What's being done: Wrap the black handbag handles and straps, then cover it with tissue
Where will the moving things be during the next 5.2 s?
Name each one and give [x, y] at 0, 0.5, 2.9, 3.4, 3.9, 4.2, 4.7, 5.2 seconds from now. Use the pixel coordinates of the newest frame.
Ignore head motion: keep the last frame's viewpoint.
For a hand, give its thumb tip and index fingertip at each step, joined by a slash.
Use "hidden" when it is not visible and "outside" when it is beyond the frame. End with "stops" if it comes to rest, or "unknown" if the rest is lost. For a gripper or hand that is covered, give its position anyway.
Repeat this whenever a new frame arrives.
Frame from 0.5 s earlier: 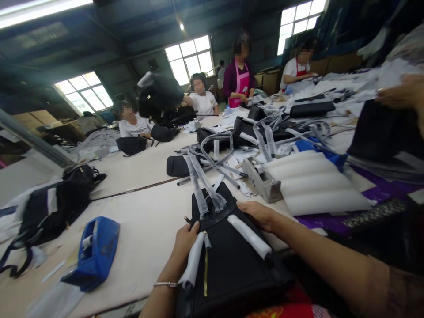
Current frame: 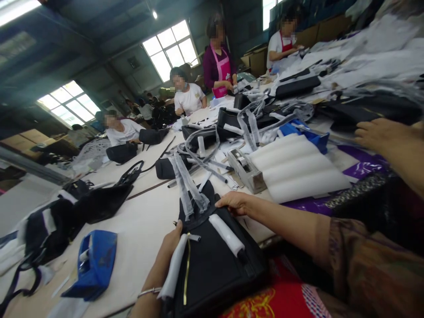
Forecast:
black handbag with wrapped straps: [212, 252] [215, 257] hidden hidden [202, 288] [202, 288] [203, 298] [211, 296]
white foam wrapping sheet: [295, 166] [295, 166] hidden [269, 159] [158, 246] [158, 230] [164, 255] [176, 275]
right hand: [216, 207]/[221, 207] [225, 212]/[230, 210] unknown

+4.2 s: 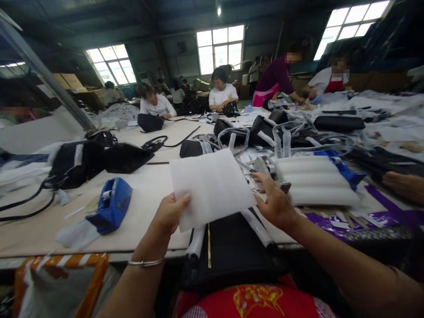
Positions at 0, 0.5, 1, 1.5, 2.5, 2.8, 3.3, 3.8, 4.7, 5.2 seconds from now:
black handbag with wrapped straps: [229, 249] [229, 256] [228, 261] [229, 254] [230, 249] [229, 246] [226, 239] [220, 224] [227, 235] [221, 221]
white foam wrapping sheet: [211, 187] [220, 205] [221, 226] [226, 220] [216, 230] [216, 229] [220, 224] stops
left hand: [191, 194]/[191, 193] [204, 206]/[203, 204] [200, 209]/[207, 223] [198, 237]/[195, 240] [193, 241]/[192, 246] [193, 244]/[186, 254] [187, 235]/[181, 244] [209, 191]/[205, 196] [225, 194]/[223, 196] [225, 197]/[226, 199]
right hand: [251, 199]/[249, 182] [262, 222]/[252, 209] [251, 213]/[248, 216] [266, 211]/[265, 211] [257, 220]/[258, 212] [258, 223]/[254, 220] [251, 192]/[248, 189] [209, 170]/[208, 173] [216, 176]/[223, 176] [211, 155]/[212, 157]

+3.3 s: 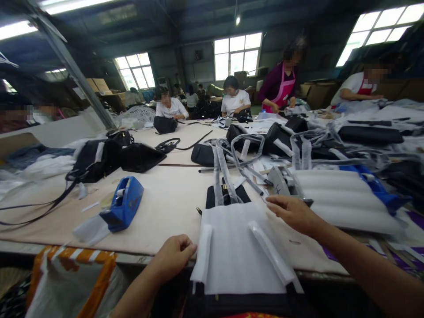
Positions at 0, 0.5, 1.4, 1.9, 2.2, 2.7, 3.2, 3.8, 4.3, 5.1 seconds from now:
black handbag with wrapped straps: [238, 256] [231, 236] [238, 250] [233, 235] [235, 232] [236, 226] [244, 271] [245, 274] [249, 270] [245, 267]
left hand: [196, 245]/[190, 254] [222, 200]/[218, 205] [238, 204]/[235, 206] [238, 208]/[238, 209] [236, 207]/[237, 211] [235, 207]/[234, 209] [281, 211]/[271, 217] [249, 185]/[247, 190] [260, 209]/[259, 207] [252, 216]/[246, 216]
right hand: [268, 205]/[264, 202] [222, 177]/[220, 180] [229, 184]/[236, 185] [226, 163]/[228, 164] [243, 111]/[241, 106] [319, 101]/[312, 97] [248, 159]/[242, 151] [249, 215]/[247, 222] [254, 202]/[254, 205] [253, 211]/[242, 213]

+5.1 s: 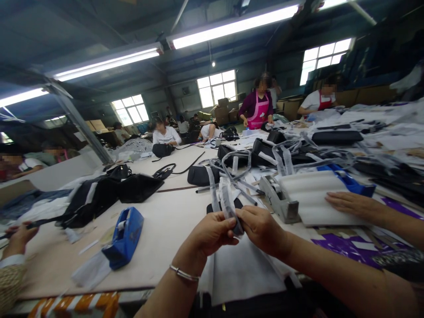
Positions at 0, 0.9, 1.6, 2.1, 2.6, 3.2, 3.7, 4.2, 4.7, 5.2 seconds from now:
black handbag with wrapped straps: [242, 269] [242, 271] [241, 269] [238, 270] [238, 270] [236, 270] [236, 269] [236, 267] [238, 266] [237, 258]
left hand: [239, 220]/[236, 223] [234, 226]/[234, 232] [234, 234]/[229, 252] [225, 228]/[224, 233] [232, 241]/[233, 247] [230, 241]/[234, 247] [228, 230]/[228, 232] [223, 226]/[223, 236] [235, 235]/[232, 244] [231, 206]/[228, 211]
right hand: [241, 217]/[234, 221] [231, 220]/[234, 227] [228, 222]/[242, 229] [229, 242]/[238, 250] [224, 231]/[238, 240] [227, 221]/[239, 229] [226, 238]/[237, 244] unknown

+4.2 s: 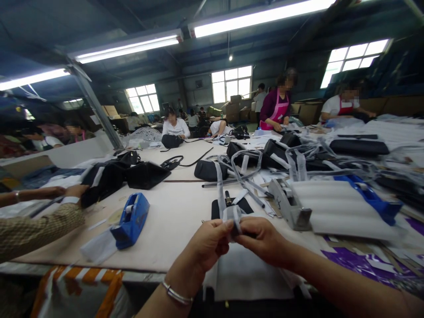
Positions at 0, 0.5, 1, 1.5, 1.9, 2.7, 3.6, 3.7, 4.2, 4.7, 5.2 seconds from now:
black handbag with wrapped straps: [246, 267] [247, 266] [244, 257] [243, 249] [245, 250] [254, 257] [232, 270] [231, 273] [227, 270] [233, 264] [234, 257]
white foam wrapping sheet: [246, 272] [246, 272] [246, 272] [246, 272] [246, 272] [246, 272] [222, 253] [221, 256] [222, 262] [223, 261] [223, 256]
left hand: [236, 224]/[234, 233] [246, 234]/[242, 243] [242, 204]/[237, 209] [245, 212]/[239, 218] [239, 207]/[242, 218] [242, 211]/[245, 223] [254, 261]/[255, 270] [251, 261]/[256, 277] [257, 271]/[259, 273] [258, 269]/[263, 275] [255, 267]/[257, 270]

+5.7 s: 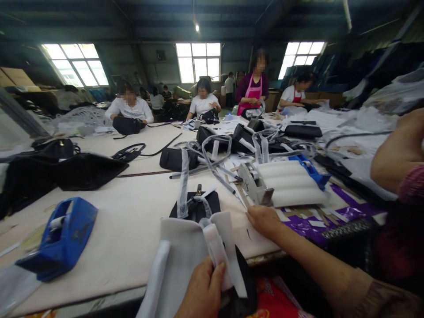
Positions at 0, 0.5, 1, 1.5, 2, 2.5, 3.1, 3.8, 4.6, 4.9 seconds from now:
black handbag with wrapped straps: [200, 261] [201, 260] [199, 258] [201, 259] [202, 260] [202, 262] [203, 265] [199, 265] [186, 272] [188, 270]
brown paper-backed adhesive strip: [242, 201] [242, 195] [246, 214] [245, 221] [254, 217] [250, 227] [246, 239] [236, 252] [218, 276] [225, 281]
left hand: [225, 262]/[230, 261] [225, 260]/[229, 260] [225, 258]/[229, 259] [224, 262]/[226, 263] [226, 261]/[228, 263] [228, 261]/[231, 261] [225, 262]/[229, 265] [224, 265]/[228, 263] [218, 275]/[221, 267] [220, 273]/[223, 273]
right hand: [249, 213]/[251, 215] [249, 204]/[250, 204] [262, 232]/[258, 222] [237, 209]/[237, 209] [246, 202]/[238, 204] unknown

